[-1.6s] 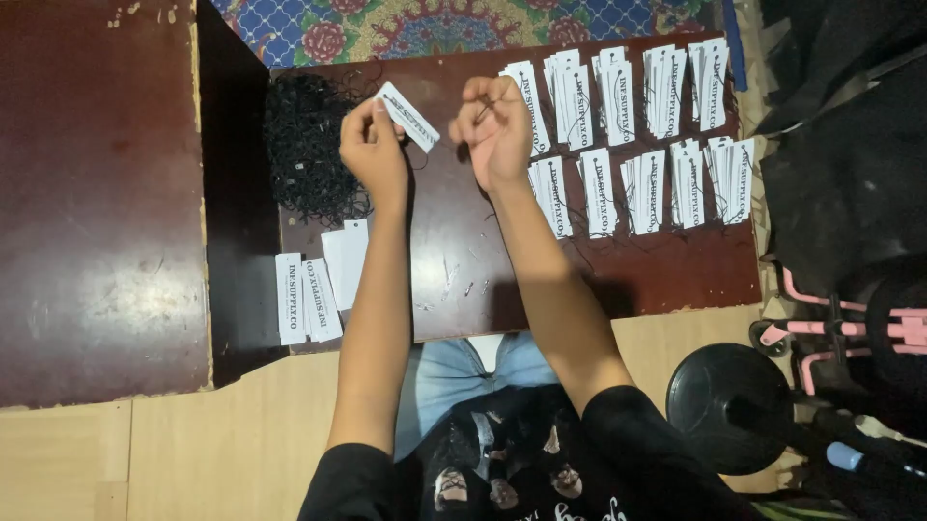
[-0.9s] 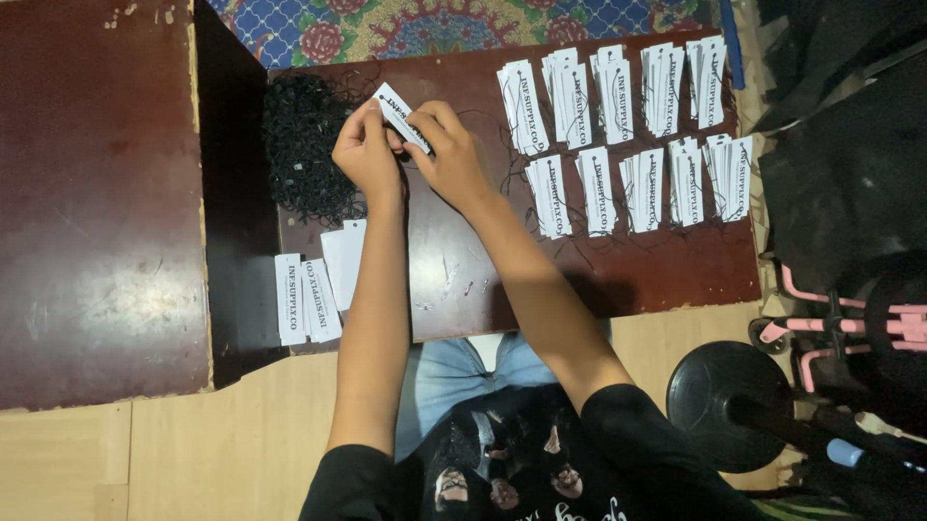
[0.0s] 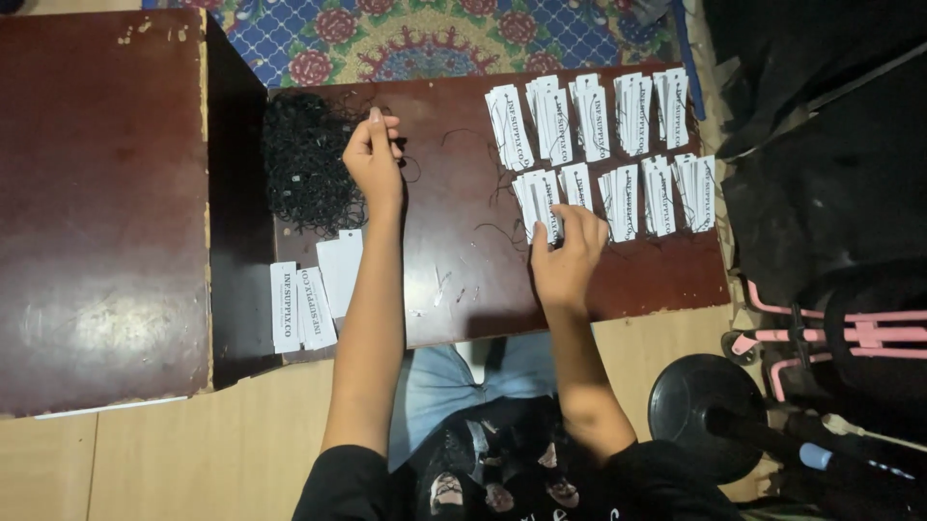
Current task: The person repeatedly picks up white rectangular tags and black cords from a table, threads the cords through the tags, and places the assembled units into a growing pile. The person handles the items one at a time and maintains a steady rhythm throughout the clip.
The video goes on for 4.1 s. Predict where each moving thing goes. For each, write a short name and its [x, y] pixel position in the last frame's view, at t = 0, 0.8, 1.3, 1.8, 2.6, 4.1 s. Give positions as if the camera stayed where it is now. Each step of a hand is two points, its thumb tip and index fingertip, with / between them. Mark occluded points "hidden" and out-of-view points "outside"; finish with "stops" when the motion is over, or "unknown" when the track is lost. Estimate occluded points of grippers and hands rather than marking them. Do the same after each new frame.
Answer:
thin black cord: hidden hidden [392, 150] [405, 146] [420, 141] [420, 113]
left hand: [374, 112]/[395, 121] [357, 113]/[388, 122] [300, 141]/[358, 135] [359, 117]/[388, 118] [388, 116]/[400, 110] [424, 125]/[429, 120]
right hand: [540, 224]/[552, 209] [537, 216]/[541, 218] [399, 164]/[400, 148] [421, 136]/[421, 131] [445, 139]/[431, 139] [438, 128]/[429, 120]

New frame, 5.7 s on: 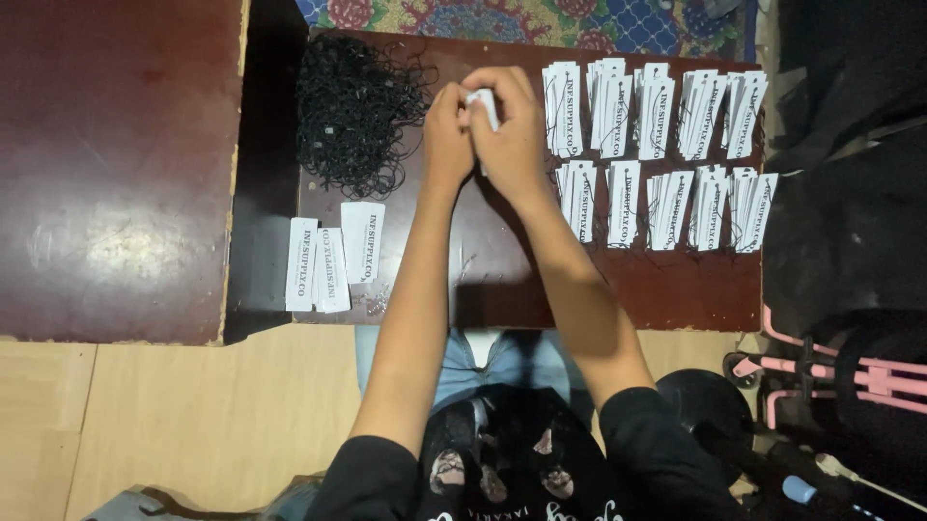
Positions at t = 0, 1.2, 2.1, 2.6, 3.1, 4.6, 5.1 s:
white printed tag: [485, 110] [507, 123] [513, 111] [517, 113] [512, 112] [512, 113] [504, 116]
thin black cord: [462, 104] [475, 102] [486, 98] [488, 91] [489, 97] [493, 95] [501, 97]
left hand: [473, 107]/[473, 97] [464, 85]/[468, 92] [476, 90]/[485, 105] [478, 87]/[482, 91] [486, 102]/[496, 98] [491, 100]/[501, 94] [484, 95]/[490, 98]
right hand: [479, 103]/[465, 87] [492, 108]/[496, 100] [504, 102]/[505, 92] [507, 104]/[508, 94] [500, 105]/[505, 90] [505, 102]/[503, 86] [512, 103]/[506, 101]

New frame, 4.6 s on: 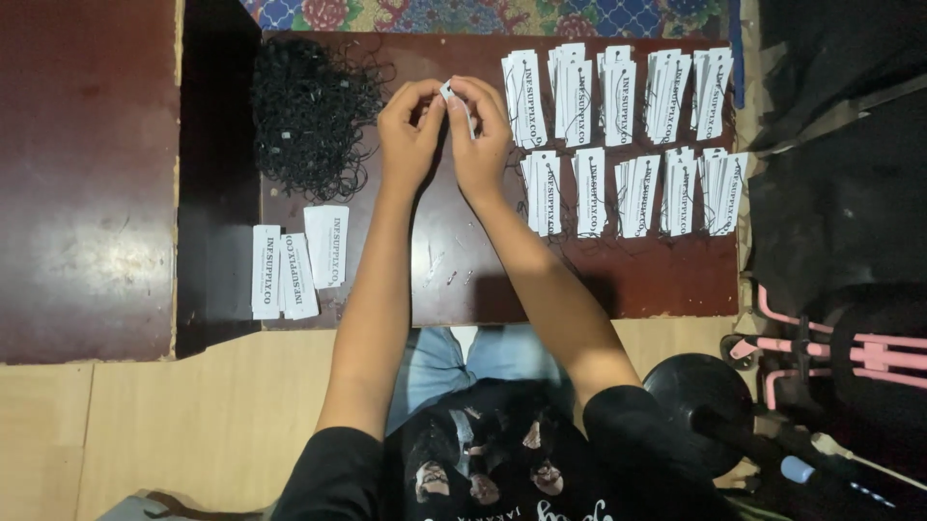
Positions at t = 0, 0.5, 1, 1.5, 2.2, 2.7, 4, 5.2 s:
white printed tag: [458, 110] [451, 114] [408, 94] [404, 92] [409, 81] [679, 180] [641, 192] [634, 187]
thin black cord: [440, 93] [450, 94] [444, 110] [398, 110] [375, 79] hidden [634, 188] hidden
left hand: [439, 98]/[448, 92] [433, 93]/[440, 96] [367, 81]/[374, 78] [362, 79]/[373, 78] [362, 73]/[385, 82] [402, 75]/[417, 91] [389, 73]/[406, 86] [388, 74]/[405, 88]
right hand: [453, 100]/[450, 83] [460, 100]/[454, 98] [449, 144]/[443, 144] [425, 119]/[436, 109] [432, 115]/[437, 106] [665, 212]/[671, 210] [622, 223]/[631, 230] [625, 188]/[643, 185]

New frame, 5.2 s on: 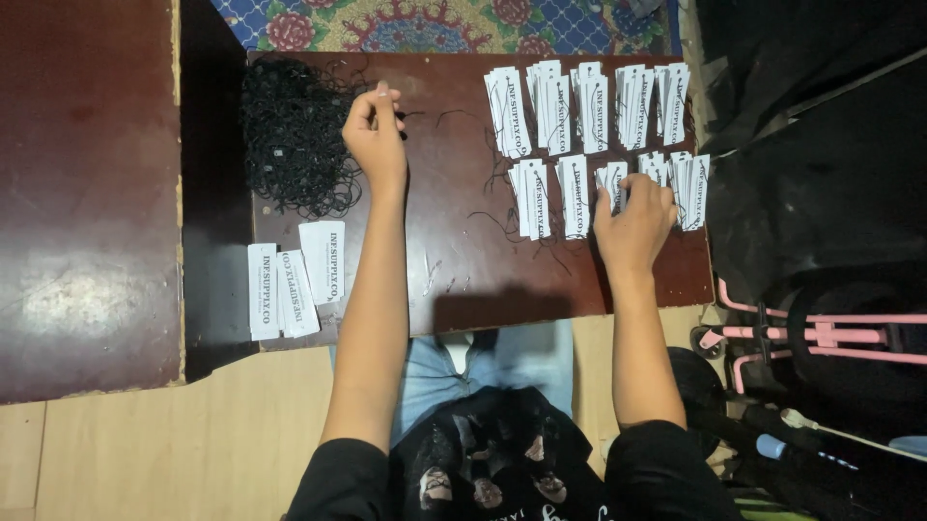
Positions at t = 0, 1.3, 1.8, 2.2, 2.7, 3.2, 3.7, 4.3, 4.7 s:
thin black cord: hidden hidden hidden hidden hidden [382, 124] [390, 130] [426, 114] [414, 105]
left hand: [381, 91]/[398, 103] [382, 88]/[398, 103] [383, 89]/[398, 102] [381, 89]/[398, 101] [377, 89]/[396, 97] [288, 120]/[341, 116] [300, 108]/[355, 104] [375, 108]/[401, 106] [366, 98]/[372, 99]
right hand: [606, 191]/[622, 187] [579, 207]/[570, 189] [574, 205]/[568, 176] [572, 209]/[565, 178] [551, 204]/[543, 198] [398, 152]/[398, 121] [404, 130]/[407, 136] [464, 114]/[459, 103] [454, 107]/[447, 93]

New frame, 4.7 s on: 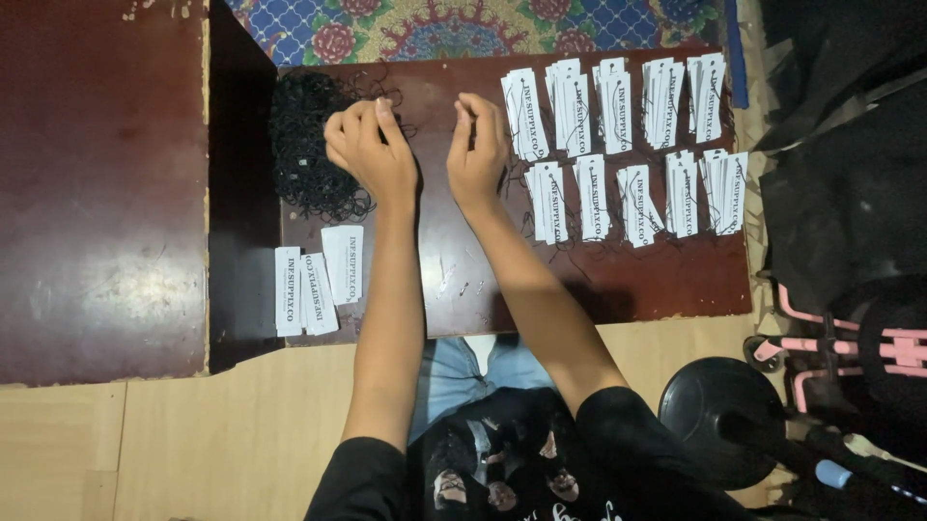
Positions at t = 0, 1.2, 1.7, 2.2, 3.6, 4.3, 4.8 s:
white printed tag: [343, 263] [343, 263] [343, 264] [433, 158] [459, 138] [453, 132] [449, 135]
thin black cord: [427, 110] [425, 103] [438, 111] hidden [443, 116] stops
left hand: [380, 106]/[389, 106] [422, 109]/[426, 108] [435, 111]/[441, 112] [434, 114]/[439, 104] [445, 117]/[441, 92] [446, 116]/[438, 91] [426, 110]/[425, 97]
right hand: [466, 111]/[460, 97] [408, 137]/[400, 133] [349, 258]/[359, 228] [428, 132]/[428, 115] [466, 117]/[456, 108] [458, 119]/[451, 108] [472, 123]/[463, 126]

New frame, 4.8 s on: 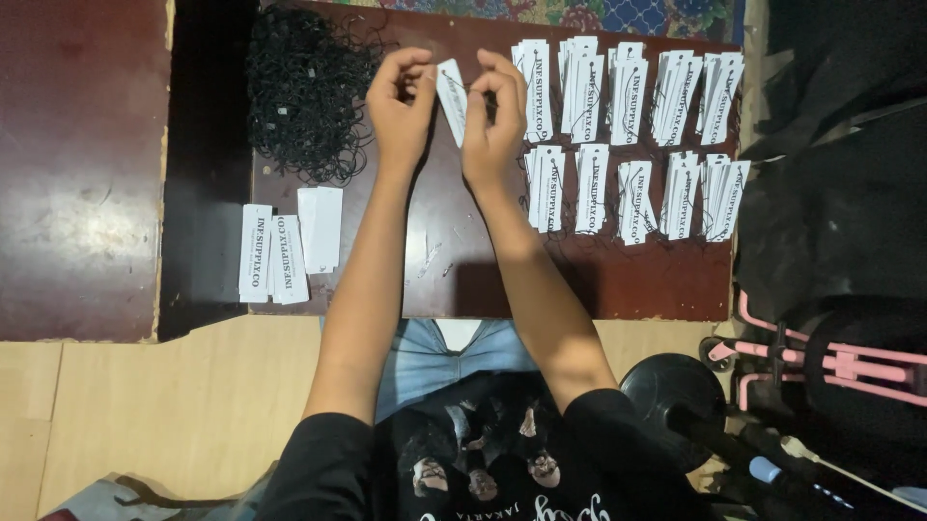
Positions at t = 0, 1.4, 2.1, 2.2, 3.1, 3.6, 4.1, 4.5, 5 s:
white printed tag: [452, 103] [472, 51] [492, 43] [480, 47] [528, 57] [541, 79] stops
thin black cord: [453, 80] [422, 47] hidden hidden [528, 68] [526, 79] [524, 89] stops
left hand: [429, 71]/[429, 57] [387, 50]/[403, 62] [353, 50]/[362, 64] [375, 51]/[378, 55] [412, 67]/[435, 72] [343, 66]/[387, 58] [345, 60]/[362, 51] [322, 68]/[330, 47] [320, 70]/[351, 58]
right hand: [479, 93]/[469, 95] [484, 82]/[489, 70] [488, 79]/[490, 75] [476, 85]/[481, 75] [511, 74]/[527, 65] [530, 100]/[544, 95] [495, 84]/[501, 77] [403, 127]/[399, 91] [430, 111]/[428, 107]

